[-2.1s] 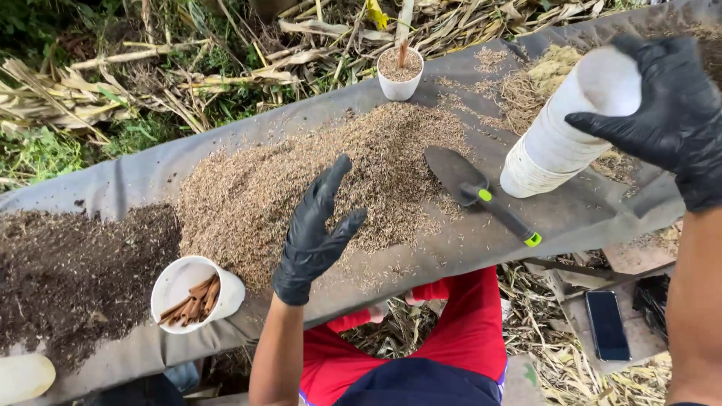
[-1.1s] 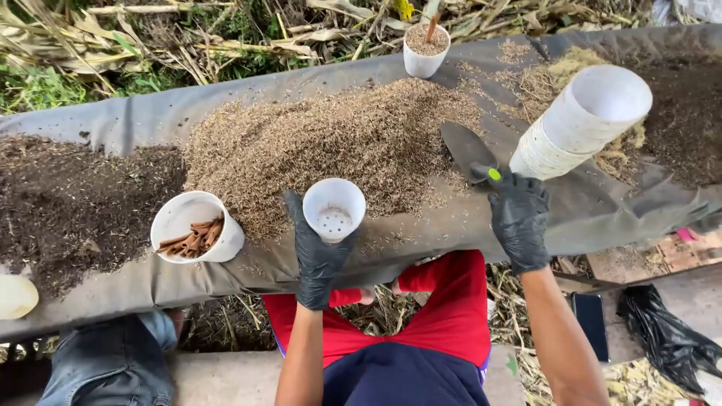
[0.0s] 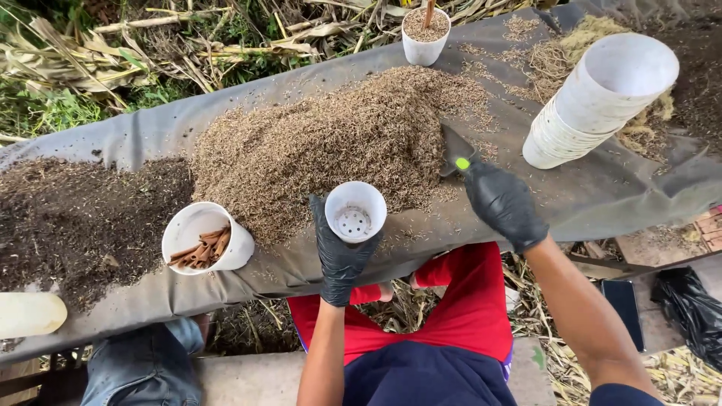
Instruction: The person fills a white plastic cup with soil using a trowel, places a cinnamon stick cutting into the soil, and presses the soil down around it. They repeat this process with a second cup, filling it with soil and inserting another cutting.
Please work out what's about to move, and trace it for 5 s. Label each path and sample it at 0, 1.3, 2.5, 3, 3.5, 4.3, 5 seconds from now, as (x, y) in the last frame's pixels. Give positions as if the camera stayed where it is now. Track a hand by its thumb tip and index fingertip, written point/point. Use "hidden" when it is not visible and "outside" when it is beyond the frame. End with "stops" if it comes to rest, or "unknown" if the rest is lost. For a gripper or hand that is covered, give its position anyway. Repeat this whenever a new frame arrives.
black and green garden trowel: (463, 164) (468, 170) (484, 156) (412, 179) (469, 144) (451, 182) (463, 177)
right hand: (465, 180)/(472, 173) (462, 185)/(461, 164) (488, 178)/(488, 156) (421, 170)/(419, 171) (499, 141)/(480, 128) (462, 191)/(457, 174) (476, 188)/(472, 169)

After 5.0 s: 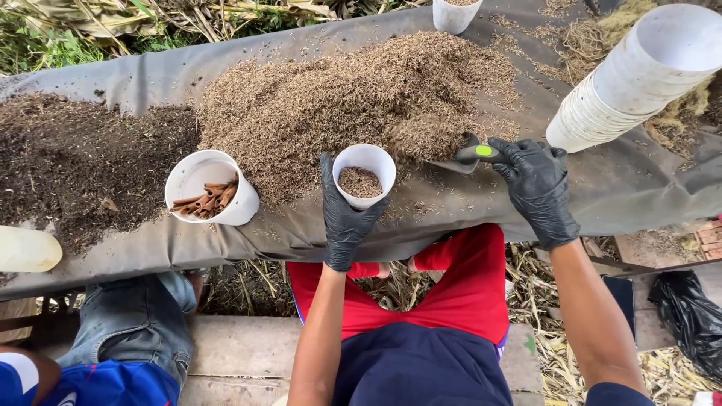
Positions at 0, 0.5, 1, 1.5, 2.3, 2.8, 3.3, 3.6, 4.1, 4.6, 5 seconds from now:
white plastic cup with drainage holes: (363, 176) (367, 178) (367, 181) (367, 178) (366, 176) (353, 167) (329, 163) (314, 164) (343, 177) (362, 165) (374, 174)
black and green garden trowel: (482, 151) (480, 143) (440, 145) (459, 110) (494, 148) (503, 152) (415, 199) (414, 197) (442, 161) (491, 149) (467, 132)
left hand: (381, 199)/(315, 157) (390, 198)/(329, 155) (391, 197)/(329, 154) (387, 201)/(333, 160) (389, 198)/(335, 157) (380, 189)/(320, 149) (353, 184)/(285, 145) (341, 185)/(268, 148) (366, 197)/(298, 157) (385, 185)/(323, 148) (397, 191)/(341, 152)
right hand: (494, 163)/(492, 143) (489, 155)/(489, 136) (463, 138)/(446, 121) (504, 86)/(468, 83) (512, 152)/(505, 130) (518, 161)/(519, 140) (434, 210)/(429, 195) (433, 206)/(426, 190) (457, 169)/(457, 158) (505, 158)/(505, 141) (490, 125)/(482, 110)

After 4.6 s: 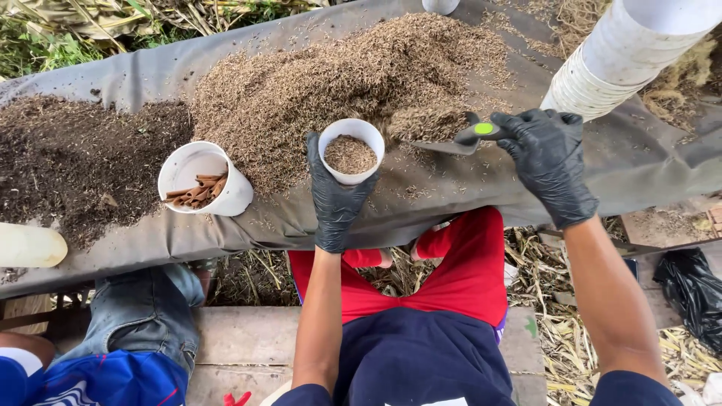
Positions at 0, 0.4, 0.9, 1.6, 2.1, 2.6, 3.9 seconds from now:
white plastic cup with drainage holes: (351, 151) (363, 160) (351, 150) (339, 148) (351, 157) (373, 162) (339, 164)
black and green garden trowel: (482, 130) (452, 112) (494, 86) (437, 141) (484, 117) (442, 110) (449, 133)
left hand: (375, 170)/(311, 135) (388, 176)/(329, 139) (377, 169)/(312, 137) (370, 166)/(298, 138) (376, 178)/(316, 139) (393, 182)/(335, 142) (366, 186)/(300, 151)
right hand: (496, 138)/(496, 121) (475, 103)/(467, 88) (514, 77)/(507, 76) (451, 152)/(445, 134) (500, 124)/(496, 103) (452, 88)/(479, 96) (466, 144)/(465, 127)

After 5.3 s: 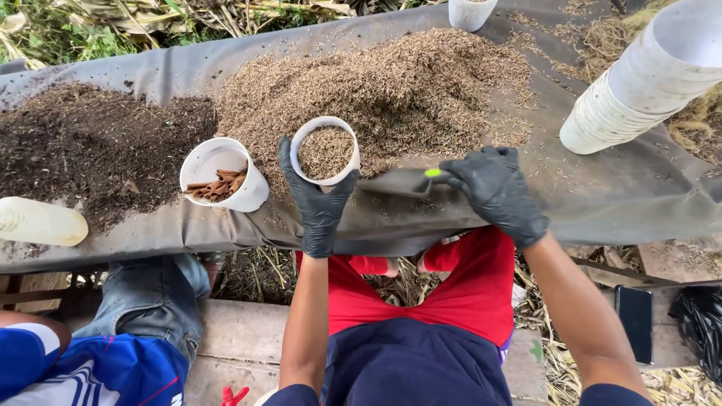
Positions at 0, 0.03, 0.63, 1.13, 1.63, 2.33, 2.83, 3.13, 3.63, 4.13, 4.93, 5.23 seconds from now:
white plastic cup with drainage holes: (325, 151) (325, 151) (354, 170) (383, 165) (390, 168) (366, 158) (346, 157) (334, 159) (352, 172) (395, 173) stops
black and green garden trowel: (432, 174) (429, 169) (483, 134) (496, 116) (492, 153) (506, 174) (491, 161) (452, 196) (482, 157) (487, 153) stops
left hand: (352, 171)/(278, 140) (354, 172)/(280, 141) (375, 191)/(316, 153) (403, 190)/(342, 148) (406, 192)/(349, 147) (388, 182)/(330, 141) (371, 177)/(303, 140) (358, 181)/(281, 143) (376, 195)/(308, 150) (410, 197)/(362, 150) (410, 199)/(353, 151) (336, 213)/(291, 176)
right hand: (443, 185)/(444, 174) (443, 180)/(444, 170) (500, 139)/(498, 122) (519, 102)/(525, 108) (514, 154)/(516, 139) (523, 182)/(520, 163) (503, 170)/(502, 153) (471, 198)/(466, 185) (496, 162)/(498, 145) (498, 159)/(501, 143) (496, 161)/(504, 142) (504, 163)/(508, 145)

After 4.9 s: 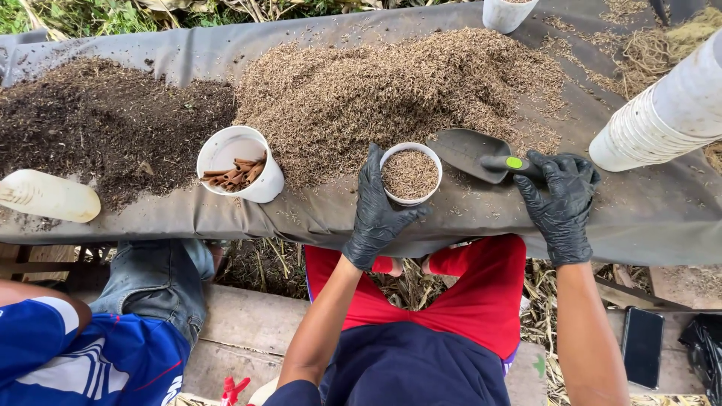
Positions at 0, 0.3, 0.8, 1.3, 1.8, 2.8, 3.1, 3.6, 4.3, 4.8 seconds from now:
cinnamon stick: hidden hidden hidden (229, 162) (397, 159) (405, 160) stops
left hand: (428, 206)/(375, 152) (355, 217)/(312, 175) (228, 174)/(226, 172) (216, 171)/(200, 165) (383, 154)/(387, 145) (408, 162)/(409, 156) (409, 164)/(405, 148) (407, 164)/(407, 158) (404, 164)/(411, 147) (408, 164)/(413, 150)
right hand: (520, 173)/(530, 154) (528, 176)/(534, 157) (525, 173)/(533, 160) (528, 171)/(536, 161) (533, 170)/(543, 161) stops

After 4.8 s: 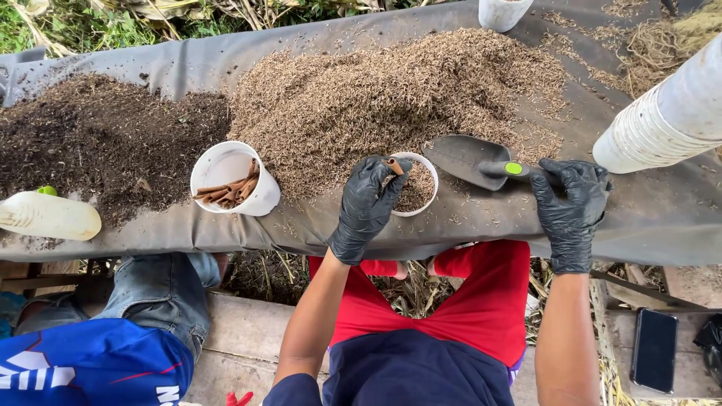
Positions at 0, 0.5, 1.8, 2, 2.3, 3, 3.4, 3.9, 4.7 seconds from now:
cinnamon stick: (396, 168) (402, 171) (412, 182) (412, 178) (408, 170) (404, 170) (403, 173) stops
left hand: (401, 172)/(405, 159) (406, 175)/(408, 166) (418, 210)/(381, 153) (418, 212)/(380, 151) (419, 213)/(380, 152) (418, 213)/(380, 153) (419, 211)/(380, 152) (420, 211)/(381, 150) (404, 218)/(389, 196)
right hand: (538, 169)/(544, 162) (536, 168)/(546, 160) (402, 177)/(411, 179) (399, 176)/(408, 177) (399, 172)/(406, 170) (397, 174)/(404, 170) (391, 178)/(401, 175) (392, 180)/(403, 170) (409, 222)/(425, 204)

